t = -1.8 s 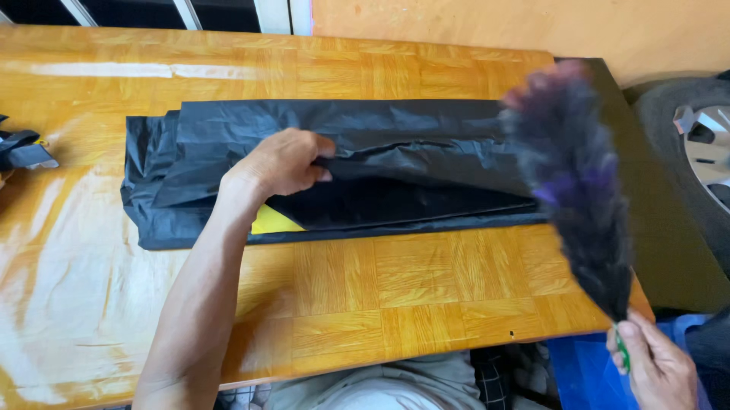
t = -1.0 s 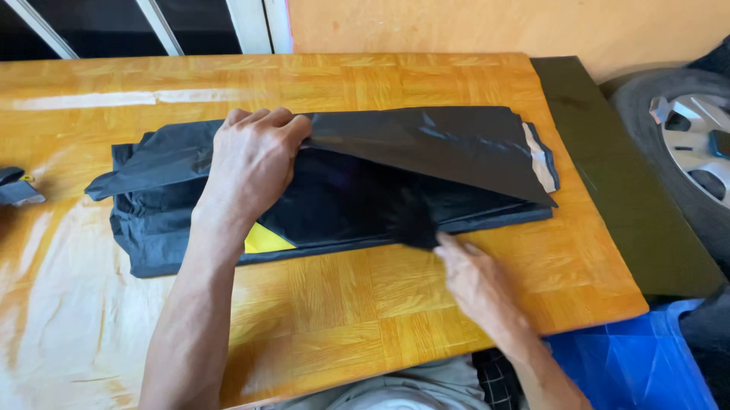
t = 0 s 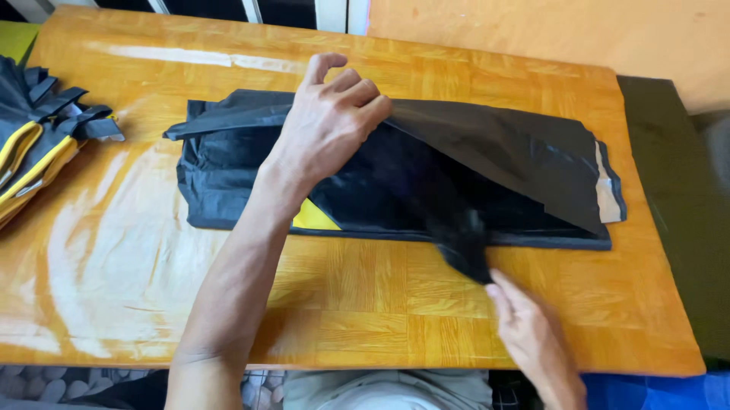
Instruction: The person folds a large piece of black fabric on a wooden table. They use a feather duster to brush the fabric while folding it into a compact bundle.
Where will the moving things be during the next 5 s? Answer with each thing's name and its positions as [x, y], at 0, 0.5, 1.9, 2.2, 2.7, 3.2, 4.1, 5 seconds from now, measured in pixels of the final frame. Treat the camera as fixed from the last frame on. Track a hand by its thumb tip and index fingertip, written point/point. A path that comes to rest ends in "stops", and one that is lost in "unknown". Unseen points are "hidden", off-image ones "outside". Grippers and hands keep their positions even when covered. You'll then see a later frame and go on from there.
large black folded fabric: [397, 169] [399, 166] [404, 168] [406, 184] [396, 186] stops
feather duster with green handle: [433, 207] [401, 210] [685, 228] stops
left hand: [365, 100]/[369, 114] [360, 107]/[359, 121] [336, 226]/[354, 211] [366, 254]/[378, 205] [429, 187]/[415, 141] [420, 191]/[391, 128] [406, 165]/[381, 123] [337, 137]/[281, 108]
right hand: [492, 293]/[494, 271] [465, 289]/[461, 265] [466, 227]/[458, 217] [450, 253]/[453, 222] [415, 170]/[423, 138] [408, 173]/[424, 139] [489, 162]/[512, 139] [490, 160]/[514, 138]

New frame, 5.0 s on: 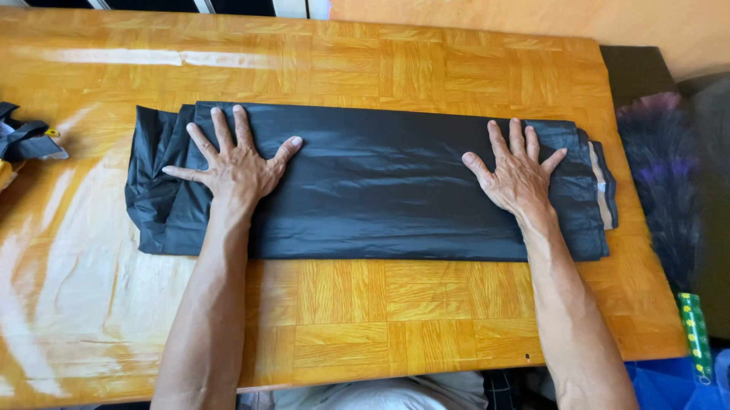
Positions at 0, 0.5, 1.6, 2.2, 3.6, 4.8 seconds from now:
large black folded fabric: [371, 183] [372, 184] [368, 186] [375, 185] [392, 186] [385, 184]
left hand: [299, 138]/[237, 110] [301, 138]/[238, 108] [289, 134]/[221, 110] [251, 142]/[192, 108] [182, 103]/[179, 102] [189, 95]/[184, 87]
right hand: [466, 151]/[491, 124] [467, 153]/[491, 125] [494, 150]/[532, 127] [493, 151]/[532, 127] [197, 156]/[230, 107] [196, 167]/[227, 106]

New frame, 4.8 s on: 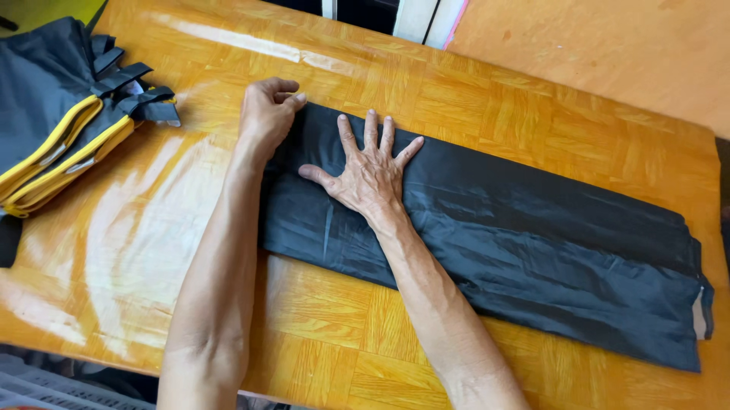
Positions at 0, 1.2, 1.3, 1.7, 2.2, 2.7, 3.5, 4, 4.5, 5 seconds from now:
left hand: [304, 96]/[298, 86] [297, 104]/[305, 95] [296, 105]/[303, 98] [254, 134]/[245, 134] [243, 179]/[251, 169] [249, 170]/[262, 161] [255, 181]/[264, 162] [249, 182]/[260, 160] [247, 185]/[258, 164] [240, 180]/[236, 179]
right hand: [301, 168]/[340, 116] [305, 165]/[344, 116] [306, 165]/[344, 116] [302, 169]/[342, 118] [301, 168]/[342, 118] [301, 168]/[342, 117] [301, 168]/[341, 117] [299, 173]/[342, 117] [267, 232]/[301, 152] [265, 245]/[296, 158]

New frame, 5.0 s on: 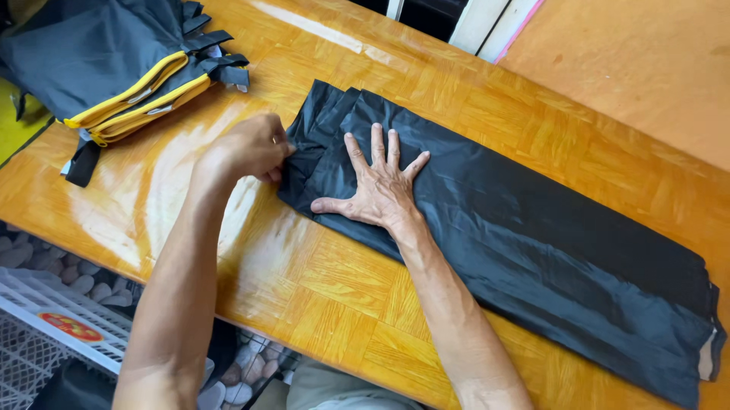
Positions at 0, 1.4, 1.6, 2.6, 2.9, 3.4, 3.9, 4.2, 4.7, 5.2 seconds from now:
large black folded fabric: [488, 230] [494, 233] [494, 230] [496, 233] [488, 230] [483, 226] [488, 228] [489, 228] [481, 226] [469, 222]
left hand: [292, 150]/[287, 149] [312, 114]/[300, 122] [319, 93]/[309, 98] [386, 112]/[379, 100] [394, 137]/[395, 110] [404, 144]/[394, 110] [479, 178]/[460, 144] [415, 126]/[381, 95] [501, 183]/[490, 152] [504, 190]/[490, 153]
right hand: [310, 209]/[349, 137] [313, 209]/[350, 136] [314, 209]/[351, 136] [316, 206]/[372, 128] [387, 129]/[413, 110] [438, 169]/[477, 149] [466, 181]/[509, 154] [466, 180]/[508, 157] [475, 193]/[509, 159] [537, 211]/[581, 193]

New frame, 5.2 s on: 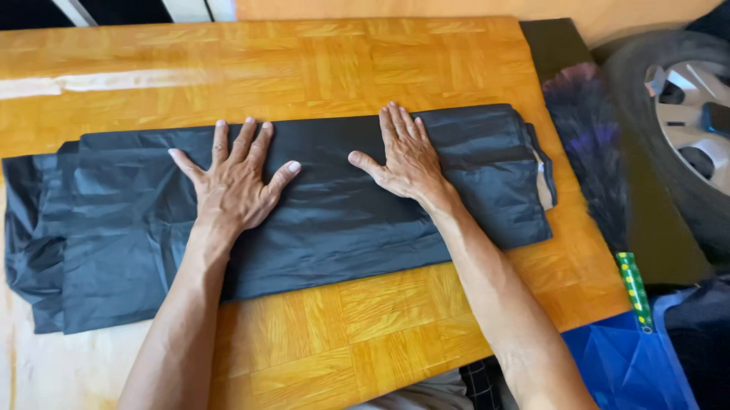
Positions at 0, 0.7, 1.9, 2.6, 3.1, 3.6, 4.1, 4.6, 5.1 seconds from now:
large black folded fabric: [297, 205] [306, 204] [310, 203] [318, 203] [318, 200] [324, 205] [310, 202] [317, 199] [324, 198]
left hand: [296, 160]/[270, 126] [311, 173]/[271, 125] [311, 175]/[269, 124] [314, 180]/[269, 125] [322, 188]/[272, 124] [323, 189]/[272, 125] [320, 189]/[271, 124] [277, 157]/[238, 125] [172, 140]/[111, 128]
right hand: [350, 156]/[383, 110] [440, 125]/[483, 103] [445, 125]/[483, 104] [407, 189]/[440, 140] [346, 289]/[356, 191] [472, 242]/[496, 187] [337, 196]/[348, 138] [295, 171]/[299, 129] [288, 184]/[300, 129]

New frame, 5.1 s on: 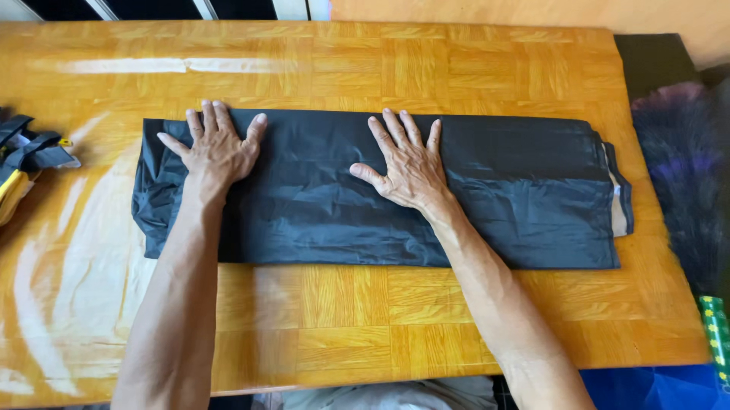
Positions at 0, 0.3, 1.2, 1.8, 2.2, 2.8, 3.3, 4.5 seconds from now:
large black folded fabric: [382, 188] [384, 188] [391, 190] [387, 189] [381, 190] [378, 189] [374, 189] [385, 220]
left hand: [263, 118]/[217, 103] [440, 199]/[394, 144] [287, 214]/[239, 183] [247, 215]/[185, 179] [312, 265]/[328, 238] [326, 252]/[339, 230] [320, 256]/[340, 230] [268, 148]/[261, 141]
right hand: [353, 169]/[371, 120] [369, 165]/[369, 117] [351, 168]/[369, 121] [350, 168]/[369, 120] [351, 169]/[369, 120] [343, 195]/[357, 132] [350, 281]/[360, 193] [546, 163]/[529, 118]

